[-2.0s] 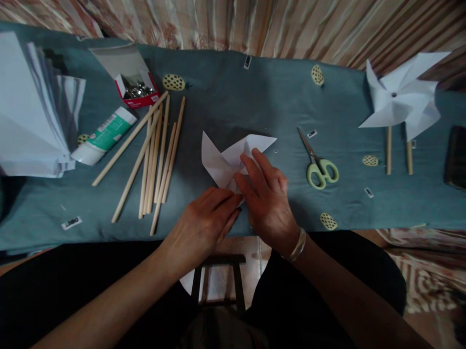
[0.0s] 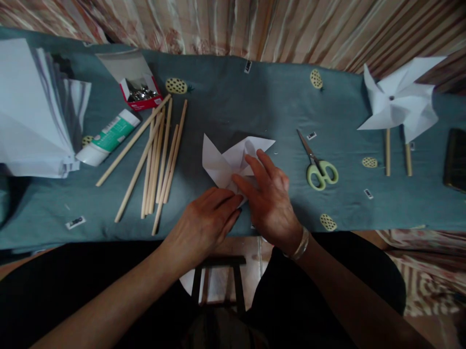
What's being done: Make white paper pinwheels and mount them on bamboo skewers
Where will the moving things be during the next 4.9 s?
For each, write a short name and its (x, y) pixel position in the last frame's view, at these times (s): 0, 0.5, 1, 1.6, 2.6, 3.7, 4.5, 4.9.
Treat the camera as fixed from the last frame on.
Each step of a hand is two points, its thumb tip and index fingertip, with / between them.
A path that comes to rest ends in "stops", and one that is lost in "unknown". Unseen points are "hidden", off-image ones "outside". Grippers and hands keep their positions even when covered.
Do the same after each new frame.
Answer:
white paper pinwheel: (237, 172) (237, 171) (238, 170) (238, 171) (238, 171) (247, 168) (254, 161) (250, 172)
left hand: (238, 210)/(244, 201) (239, 209)/(245, 201) (238, 210)/(244, 202) (238, 210)/(243, 201) (239, 215)/(241, 200) (205, 178)/(177, 135) (237, 180)/(239, 171) (246, 190)/(238, 172)
right hand: (248, 190)/(233, 180) (246, 189)/(232, 180) (246, 186)/(230, 176) (251, 187)/(236, 178) (257, 172)/(262, 147) (267, 172)/(274, 143) (272, 173)/(272, 144) (265, 180)/(266, 151)

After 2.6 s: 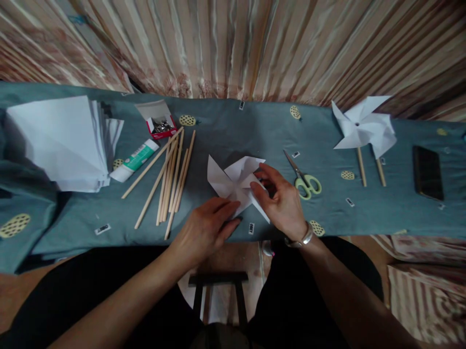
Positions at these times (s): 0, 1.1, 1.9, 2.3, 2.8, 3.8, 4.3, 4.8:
white paper pinwheel: (237, 184) (244, 182) (248, 176) (246, 184) (240, 187) (227, 193) stops
left hand: (239, 220)/(240, 208) (211, 190)/(189, 157) (236, 190)/(238, 184) (243, 197)/(237, 185) (243, 197)/(240, 190) (235, 201)/(235, 187) stops
right hand: (253, 184)/(256, 165) (259, 184)/(265, 162) (261, 185)/(262, 163) (257, 190)/(257, 169) (264, 176)/(264, 161) (158, 127)/(158, 131) stops

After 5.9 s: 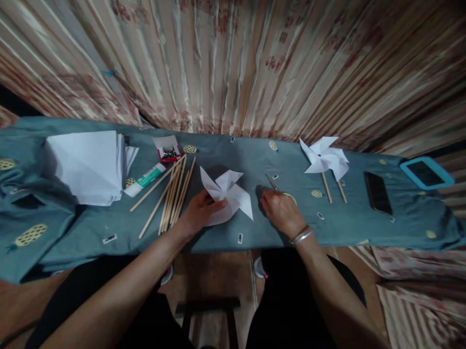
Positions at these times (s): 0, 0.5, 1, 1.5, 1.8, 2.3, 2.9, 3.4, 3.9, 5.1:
white paper pinwheel: (225, 196) (231, 195) (230, 196) (230, 195) (232, 193) (235, 196) (235, 196) (234, 197) (233, 196) (239, 197)
metal thumbtack: hidden (262, 201) (262, 204) (262, 201) (260, 198) (239, 200) (237, 200) (236, 200) (235, 199) (245, 204)
left hand: (232, 202)/(225, 193) (232, 195)/(226, 182) (231, 198)/(227, 185) (232, 199)/(227, 184) (233, 198)/(229, 182) (238, 202)/(233, 183) (239, 203)/(234, 184) (238, 203)/(234, 184) (236, 201)/(234, 186) (240, 202)/(239, 197)
right hand: (264, 199)/(261, 201) (267, 202)/(260, 200) (264, 203)/(259, 204) (265, 202)/(263, 203) (262, 201)/(263, 199) (244, 203)/(241, 205) (243, 203)/(240, 205) (242, 202)/(240, 205) (241, 203)/(240, 205) (251, 206)/(249, 207)

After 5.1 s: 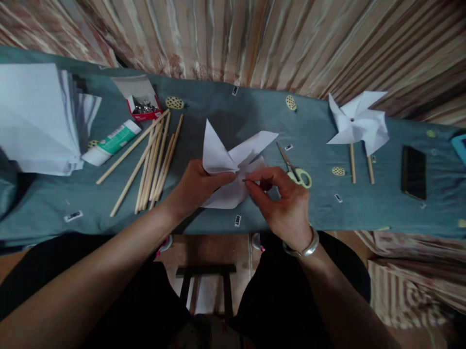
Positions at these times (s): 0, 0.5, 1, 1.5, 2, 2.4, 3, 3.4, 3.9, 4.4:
left hand: (238, 178)/(237, 172) (238, 182)/(238, 177) (239, 182)/(238, 176) (239, 183)/(238, 179) (241, 185)/(236, 182) (242, 186)/(236, 184) (240, 180)/(234, 182) (237, 180)/(231, 179) (239, 176)/(234, 170) (236, 182)/(232, 182)
right hand: (252, 184)/(249, 185) (249, 182)/(245, 183) (249, 182)/(245, 185) (249, 182)/(245, 185) (245, 183)/(246, 183) (244, 184)/(247, 185) (246, 180)/(253, 178) (244, 179)/(250, 177) (258, 167)/(258, 153) (239, 181)/(245, 162)

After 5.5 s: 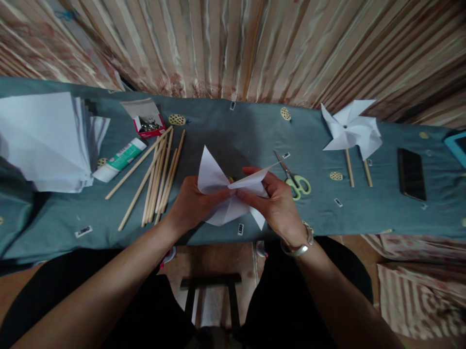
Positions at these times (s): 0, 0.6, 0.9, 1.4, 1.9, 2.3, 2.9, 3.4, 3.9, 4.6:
right hand: (236, 192)/(242, 173) (236, 191)/(240, 174) (236, 191)/(241, 176) (236, 191)/(242, 177) (236, 192)/(241, 179) stops

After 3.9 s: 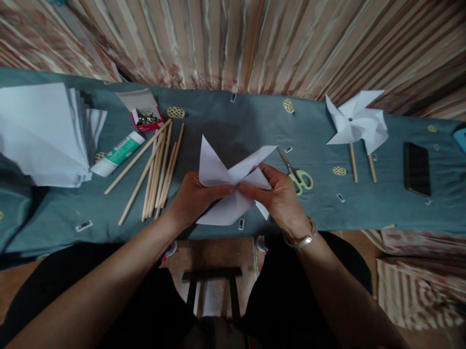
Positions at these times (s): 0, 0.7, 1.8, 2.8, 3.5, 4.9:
white paper pinwheel: (237, 185) (235, 187) (264, 178) (257, 186) (258, 187) (255, 228)
bamboo skewer: (173, 165) (173, 165) (173, 165) (176, 168) (177, 145) (236, 203)
left hand: (236, 190)/(231, 185) (237, 193)/(235, 186) (156, 153)/(164, 150) (183, 152)/(186, 141) (183, 142)/(190, 132) (242, 208)/(246, 202)
right hand: (239, 186)/(240, 174) (237, 185)/(240, 177) (267, 180)/(272, 173) (261, 187)/(265, 179) (263, 188)/(268, 181) (272, 224)/(265, 203)

